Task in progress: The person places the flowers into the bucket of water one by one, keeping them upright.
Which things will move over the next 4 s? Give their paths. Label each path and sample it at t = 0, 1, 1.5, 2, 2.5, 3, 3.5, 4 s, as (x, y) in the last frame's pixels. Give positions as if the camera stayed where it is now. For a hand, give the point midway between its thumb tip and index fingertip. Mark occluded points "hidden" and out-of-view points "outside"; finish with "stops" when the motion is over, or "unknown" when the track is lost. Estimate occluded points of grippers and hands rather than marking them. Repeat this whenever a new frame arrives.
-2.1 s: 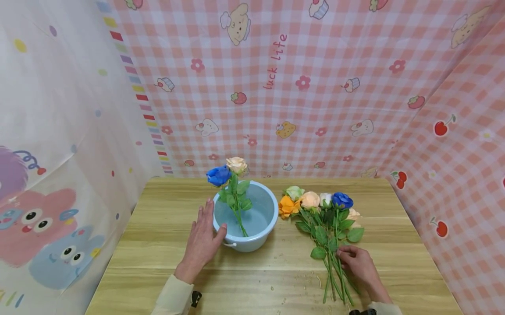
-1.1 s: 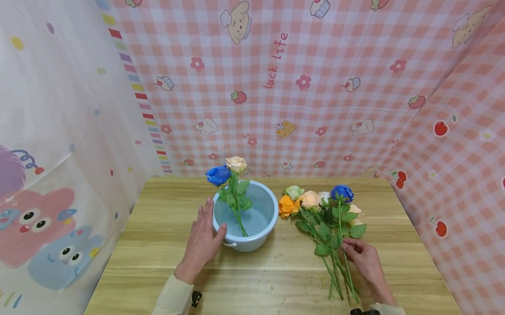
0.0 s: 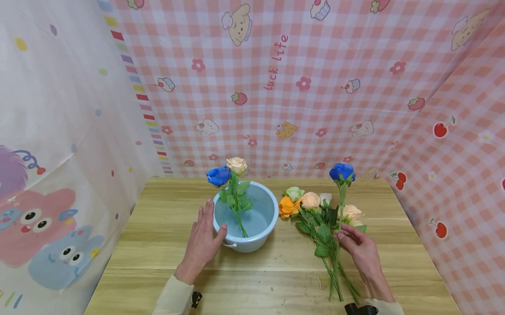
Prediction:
blue rose: (341, 212) (333, 197) (326, 189) (315, 182) (303, 173) (291, 165) (283, 162) (271, 170)
right hand: (334, 226) (323, 217) (316, 212) (305, 206) (293, 199) (281, 193) (272, 188) (263, 193)

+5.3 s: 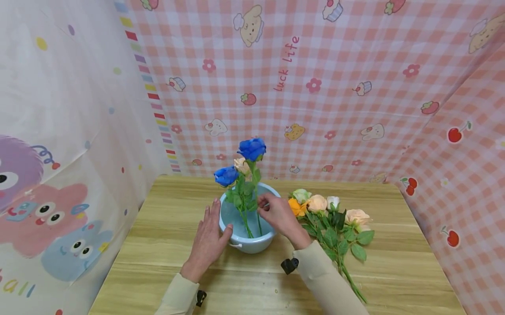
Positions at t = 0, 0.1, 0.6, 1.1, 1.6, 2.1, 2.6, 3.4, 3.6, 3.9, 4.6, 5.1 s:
blue rose: (255, 184) (253, 184) (244, 185) (243, 186) stops
right hand: (257, 206) (256, 205) (249, 204) (248, 204) (246, 203) (254, 198) (273, 202) (307, 209) (317, 212) (329, 216) (340, 231) (340, 241)

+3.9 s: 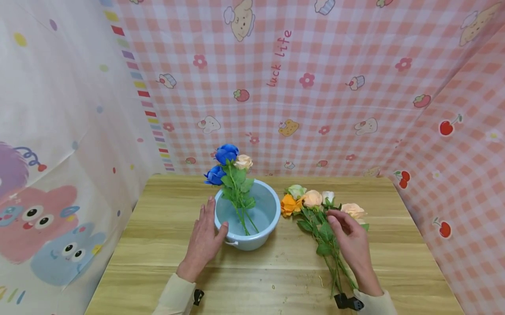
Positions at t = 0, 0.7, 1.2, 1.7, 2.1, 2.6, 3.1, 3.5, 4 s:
white rose: (331, 227) (331, 227) (331, 227) (331, 227) (331, 227) (332, 228) (334, 227) (337, 222) (338, 214)
right hand: (324, 212) (335, 226) (336, 235) (331, 240) (328, 241) (328, 241) (331, 240) (334, 237) (336, 233)

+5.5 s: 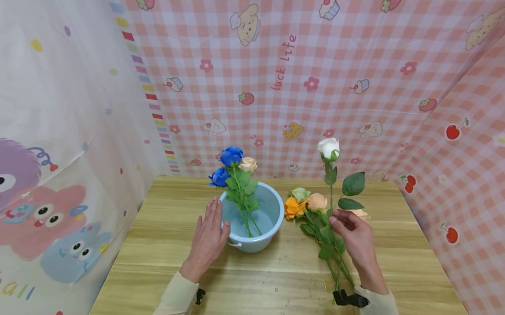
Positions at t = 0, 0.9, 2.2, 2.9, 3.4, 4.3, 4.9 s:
white rose: (331, 189) (314, 174) (283, 160) (267, 160) (260, 172) (245, 183) (239, 188)
right hand: (326, 213) (308, 200) (281, 187) (267, 184) (259, 194) (250, 201) (246, 203)

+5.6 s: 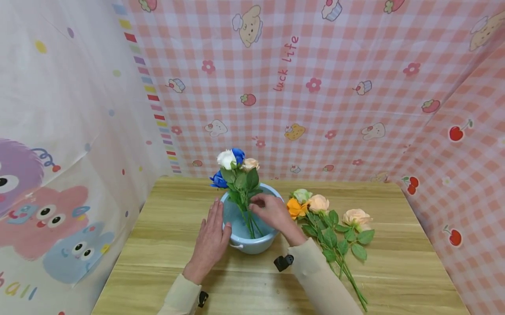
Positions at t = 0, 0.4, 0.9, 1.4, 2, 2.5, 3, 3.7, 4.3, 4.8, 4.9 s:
right hand: (249, 201) (258, 199) (277, 204) (300, 216) (324, 224) (335, 232) (337, 240) (334, 246) stops

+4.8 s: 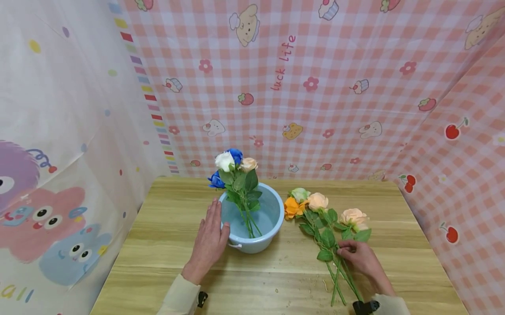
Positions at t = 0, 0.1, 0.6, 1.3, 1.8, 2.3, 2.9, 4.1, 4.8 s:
peach rose: (331, 234) (333, 232) (335, 224) (338, 215) (338, 209) (336, 203) (329, 197) (316, 180) (307, 168)
right hand: (333, 244) (334, 244) (336, 240) (338, 233) (337, 228) (333, 223) (325, 217) (310, 204) (299, 193)

